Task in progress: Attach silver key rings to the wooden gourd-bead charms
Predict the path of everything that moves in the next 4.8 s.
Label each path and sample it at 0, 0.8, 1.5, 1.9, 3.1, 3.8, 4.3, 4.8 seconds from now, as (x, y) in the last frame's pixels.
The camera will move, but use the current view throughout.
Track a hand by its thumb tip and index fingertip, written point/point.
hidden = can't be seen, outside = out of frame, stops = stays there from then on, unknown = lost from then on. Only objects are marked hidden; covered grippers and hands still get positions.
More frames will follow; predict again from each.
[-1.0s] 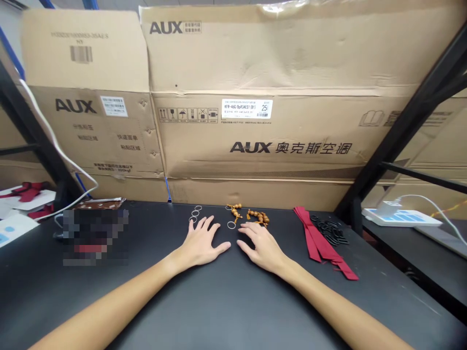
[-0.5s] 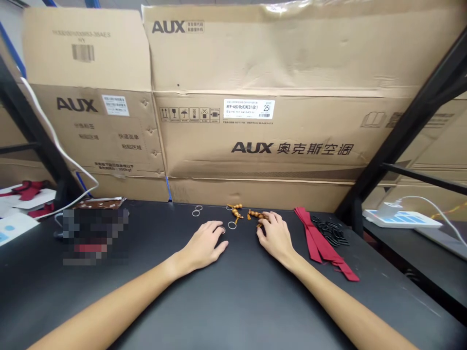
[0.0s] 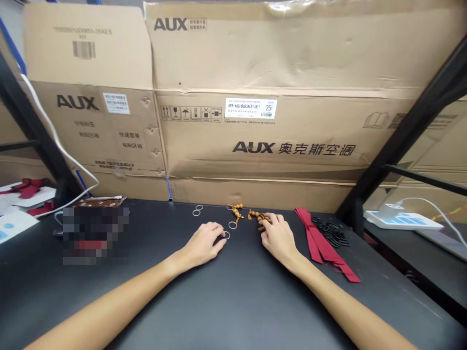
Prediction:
silver key ring: (225, 235) (225, 241) hidden hidden (229, 244) stops
wooden gourd-bead charm: (262, 226) (243, 239) (241, 243) (241, 244) (244, 246) (245, 244) stops
left hand: (225, 240)/(226, 239) (225, 240)/(223, 246) (231, 244)/(230, 252) (232, 245)/(230, 253) (230, 246)/(229, 249) (232, 251)/(231, 249) (232, 250)/(230, 250) (231, 249)/(230, 253)
right hand: (268, 230)/(260, 224) (245, 240)/(244, 245) (241, 246)/(240, 250) (240, 247)/(241, 251) (241, 247)/(240, 251) (243, 244)/(242, 248) (241, 245)/(241, 251) (243, 241)/(243, 245)

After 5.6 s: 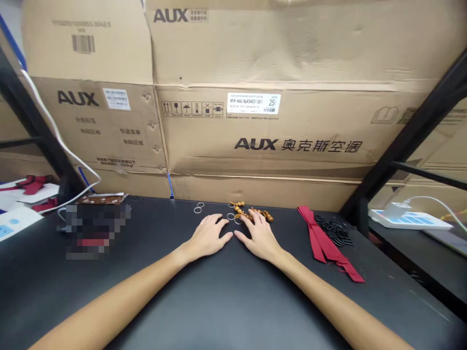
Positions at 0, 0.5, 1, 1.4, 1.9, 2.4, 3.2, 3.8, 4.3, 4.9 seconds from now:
silver key ring: (198, 210) (198, 210) (198, 210) (198, 210) (198, 210) (198, 210) (231, 236) (226, 238) hidden hidden
wooden gourd-bead charm: (268, 217) (268, 217) (268, 217) (268, 217) (268, 217) (268, 217) (254, 233) (249, 239) (244, 245) (242, 247)
right hand: (237, 233)/(240, 218) (235, 244)/(236, 225) (235, 250)/(233, 226) unknown

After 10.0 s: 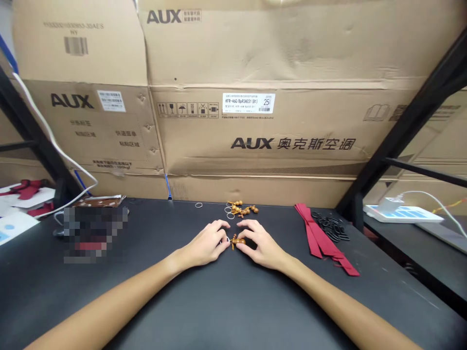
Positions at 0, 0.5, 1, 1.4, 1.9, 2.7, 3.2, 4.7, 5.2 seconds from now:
silver key ring: (227, 240) (228, 243) (227, 240) (227, 238) (227, 223) (225, 216) stops
silver key ring: (198, 205) (198, 205) (198, 205) (198, 205) (198, 205) (198, 205) (198, 205) (224, 233) (229, 237)
wooden gourd-bead charm: (239, 241) (240, 236) (239, 238) (239, 236) (237, 222) (237, 216) stops
wooden gourd-bead charm: (254, 209) (254, 209) (254, 209) (254, 209) (254, 209) (254, 209) (254, 209) (246, 234) (241, 238)
left hand: (229, 242)/(226, 246) (232, 252)/(225, 249) (230, 244)/(226, 248) (230, 243)/(227, 247) (227, 237)/(229, 230) unknown
right hand: (239, 244)/(239, 244) (240, 239)/(241, 237) (241, 241)/(240, 240) (241, 239)/(241, 235) (239, 239)/(236, 228) (239, 244)/(239, 224) (243, 233)/(244, 222) (245, 232)/(244, 236) (239, 240)/(239, 241)

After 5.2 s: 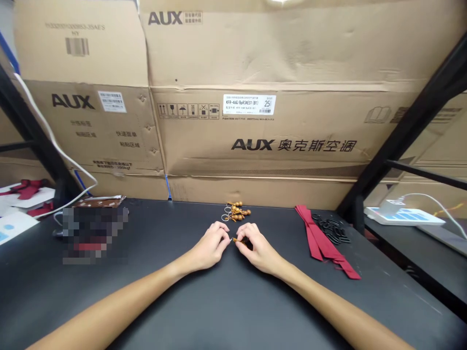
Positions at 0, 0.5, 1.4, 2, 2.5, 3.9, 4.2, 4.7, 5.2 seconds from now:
silver key ring: (229, 239) (228, 240) (226, 243) (227, 241) (227, 242) (227, 240) (230, 236) (234, 217) (234, 217)
wooden gourd-bead charm: (242, 240) (241, 241) (245, 240) (246, 239) (245, 242) (245, 237) (243, 237) (243, 225) (243, 225)
left hand: (228, 238)/(227, 246) (231, 240)/(231, 248) (232, 249)/(224, 245) (231, 248)/(229, 246) (230, 246)/(227, 245) (229, 244)/(227, 248) (230, 245)/(227, 242) (224, 238)/(218, 219) (226, 244)/(221, 221)
right hand: (239, 242)/(240, 243) (239, 244)/(239, 246) (240, 240)/(240, 238) (241, 239)/(242, 238) (240, 244)/(240, 242) (240, 238)/(244, 235) (238, 242)/(238, 237) (247, 237)/(255, 217) (247, 237)/(254, 217)

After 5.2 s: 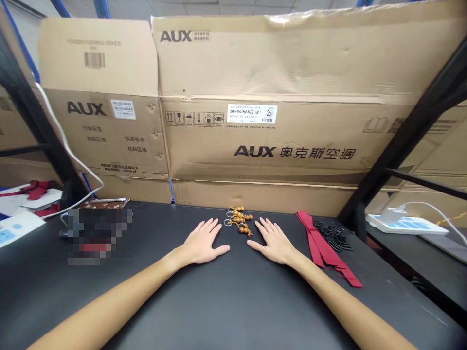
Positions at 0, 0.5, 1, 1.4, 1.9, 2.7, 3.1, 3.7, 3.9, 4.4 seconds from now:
silver key ring: (235, 222) (235, 222) (235, 222) hidden hidden (236, 249) stops
wooden gourd-bead charm: (244, 230) (244, 230) (244, 230) (244, 228) (238, 247) (246, 244) (242, 245) stops
left hand: (228, 248)/(223, 225) (233, 254)/(231, 230) (236, 261)/(232, 233) (240, 262)/(236, 236) (237, 258)/(238, 243) (234, 254)/(235, 245) (236, 258)/(236, 254) (234, 251)/(236, 256) stops
right hand: (248, 242)/(255, 222) (245, 246)/(253, 224) (245, 245)/(252, 223) (243, 244)/(241, 229) (247, 251)/(241, 258) (244, 244)/(244, 249) stops

